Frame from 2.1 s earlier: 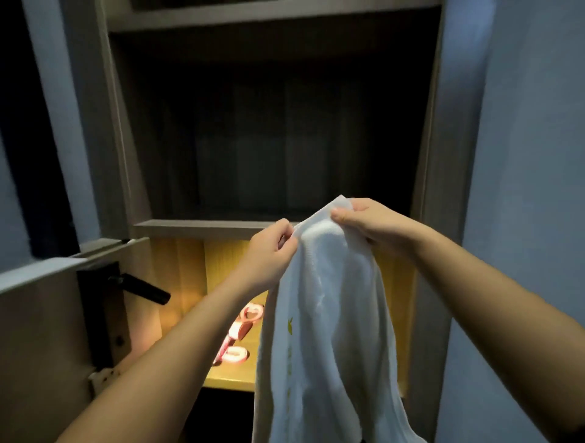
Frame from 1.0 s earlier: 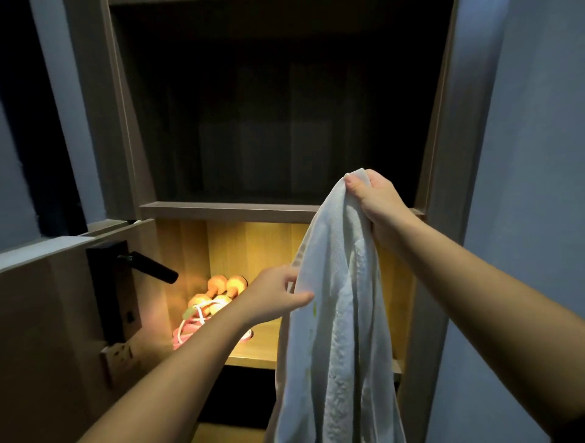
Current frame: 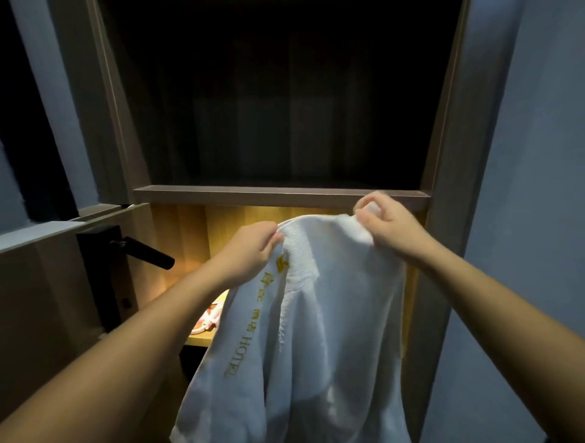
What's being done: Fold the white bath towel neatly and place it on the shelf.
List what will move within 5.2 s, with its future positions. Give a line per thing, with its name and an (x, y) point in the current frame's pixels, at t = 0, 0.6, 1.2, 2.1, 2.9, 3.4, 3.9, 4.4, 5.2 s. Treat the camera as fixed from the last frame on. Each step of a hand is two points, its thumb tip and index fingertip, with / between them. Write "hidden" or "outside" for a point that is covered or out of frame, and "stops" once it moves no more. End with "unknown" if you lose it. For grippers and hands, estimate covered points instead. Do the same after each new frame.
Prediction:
white bath towel: (306, 333) (321, 362) (343, 345) (300, 400) (325, 365) (301, 409) (312, 407) (320, 399) (309, 405)
left hand: (284, 235)/(278, 250) (306, 267)/(307, 278) (281, 315)/(274, 325) (296, 282)/(291, 285) (258, 288)/(251, 297) (299, 300)/(296, 304) (287, 348)/(290, 321) (280, 357)/(271, 351) (249, 337)/(242, 336)
right hand: (355, 209)/(354, 210) (318, 256)/(319, 259) (359, 228)/(360, 228) (306, 305)/(313, 312) (351, 283)/(362, 290) (297, 318)/(292, 297) (304, 304)/(310, 306) (318, 304)/(325, 307) (321, 317)/(328, 319)

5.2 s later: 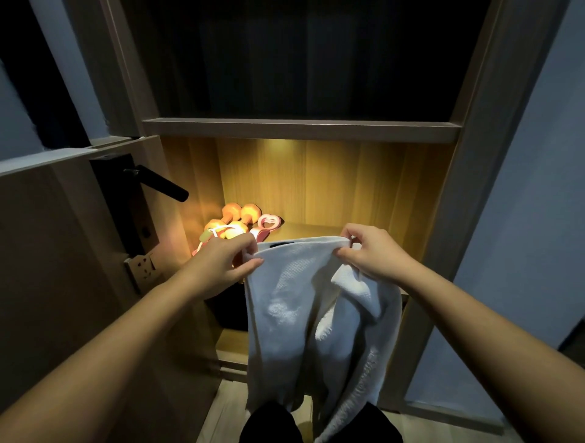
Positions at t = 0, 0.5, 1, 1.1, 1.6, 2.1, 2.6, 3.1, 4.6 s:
white bath towel: (318, 322) (316, 325) (327, 326) (330, 329) (341, 329) (309, 327) (295, 324) (324, 352) (312, 405)
left hand: (262, 262)/(255, 260) (257, 264)/(252, 261) (275, 282)/(268, 280) (279, 283)/(272, 284) (289, 290)/(293, 290) (249, 257)/(251, 257) (219, 214)/(225, 210) (349, 275)/(354, 247) (349, 427)/outside
right hand: (333, 247)/(340, 249) (332, 255)/(339, 256) (329, 253)/(335, 256) (328, 256)/(333, 259) (338, 261)/(344, 263) (325, 259)/(333, 261) (360, 249)/(374, 226) (342, 221)/(350, 239) (356, 416)/(359, 399)

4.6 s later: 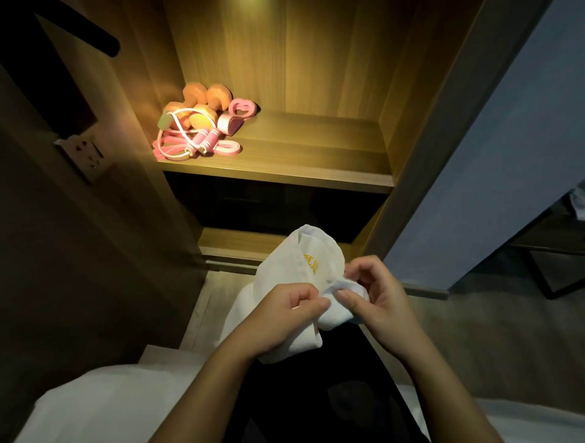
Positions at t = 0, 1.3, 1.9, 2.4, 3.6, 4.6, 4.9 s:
white bath towel: (292, 283) (295, 288) (289, 236) (288, 191) (310, 204) (293, 210) (303, 220)
left hand: (328, 299)/(316, 317) (331, 320)/(331, 337) (130, 100)/(152, 132) outside/(1, 44) (104, 101)/(89, 103) (26, 35)/(13, 46) outside/(189, 3)
right hand: (336, 290)/(340, 276) (337, 321)/(327, 302) (447, 140)/(444, 141) (554, 53)/(549, 62) (552, 82)/(556, 87) (555, 70)/(548, 79) (403, 28)/(395, 41)

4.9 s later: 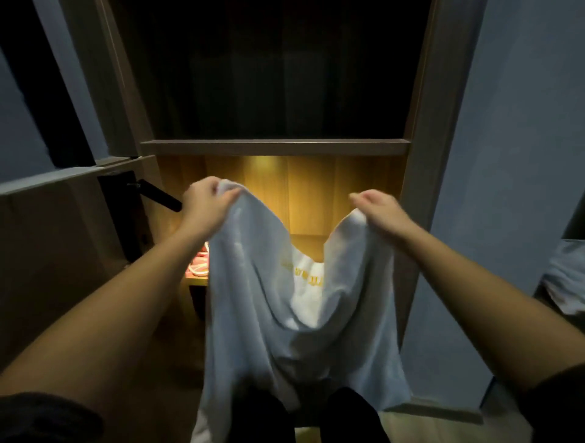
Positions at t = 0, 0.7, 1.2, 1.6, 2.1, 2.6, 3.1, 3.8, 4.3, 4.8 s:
white bath towel: (302, 315) (306, 296) (323, 300) (326, 301) (329, 312) (348, 299) (356, 295) (318, 301) (300, 317) (290, 297)
left hand: (239, 186)/(233, 192) (275, 272)/(276, 264) (245, 352)/(244, 342) (203, 370)/(196, 381) (186, 366)/(188, 366) (214, 325)/(218, 329) (320, 204)/(319, 210) (213, 214)/(207, 213) (183, 219)/(171, 216) (153, 216)/(146, 217)
right hand: (350, 196)/(349, 200) (317, 176)/(316, 188) (357, 164)/(356, 172) (391, 170)/(393, 173) (405, 184)/(411, 186) (361, 181)/(363, 183) (334, 197)/(335, 204) (418, 197)/(417, 210) (404, 256)/(408, 254) (462, 209)/(466, 211)

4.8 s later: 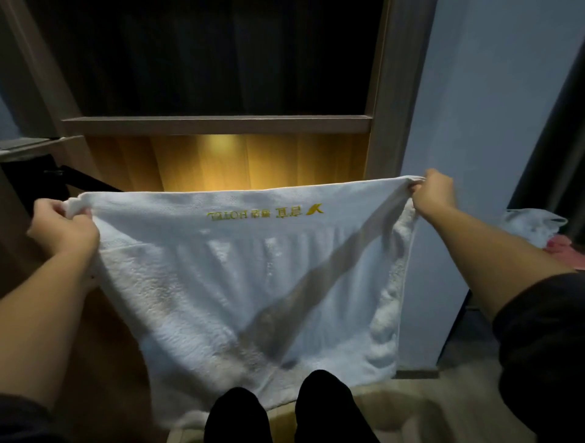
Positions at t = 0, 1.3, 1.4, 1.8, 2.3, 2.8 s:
white bath towel: (256, 288) (260, 295) (271, 315) (291, 351) (290, 353) (291, 364)
left hand: (84, 209)/(75, 210) outside/(13, 181) (37, 176)/(65, 177) (236, 175)/(262, 211) (241, 221)/(253, 248) (268, 206)/(288, 217)
right hand: (423, 185)/(426, 188) (460, 139)/(442, 146) (427, 143)/(422, 153) (321, 182)/(305, 197) (315, 236)/(308, 244) (285, 236)/(270, 233)

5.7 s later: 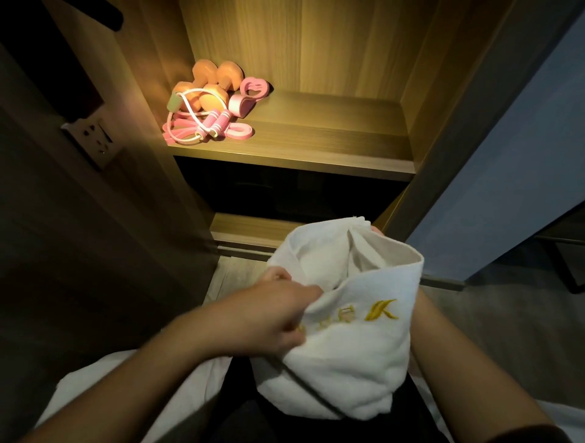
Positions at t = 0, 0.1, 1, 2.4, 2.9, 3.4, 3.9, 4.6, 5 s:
white bath towel: (340, 324) (330, 305) (368, 115) (318, 325) (316, 333) (315, 329) (310, 333) stops
left hand: (311, 330)/(318, 313) (296, 304)/(313, 275) outside (244, 322)/(245, 319) (264, 340)/(271, 327) (242, 307)/(240, 314) (244, 319)/(250, 315) (236, 306)/(229, 311) (235, 335)/(241, 329)

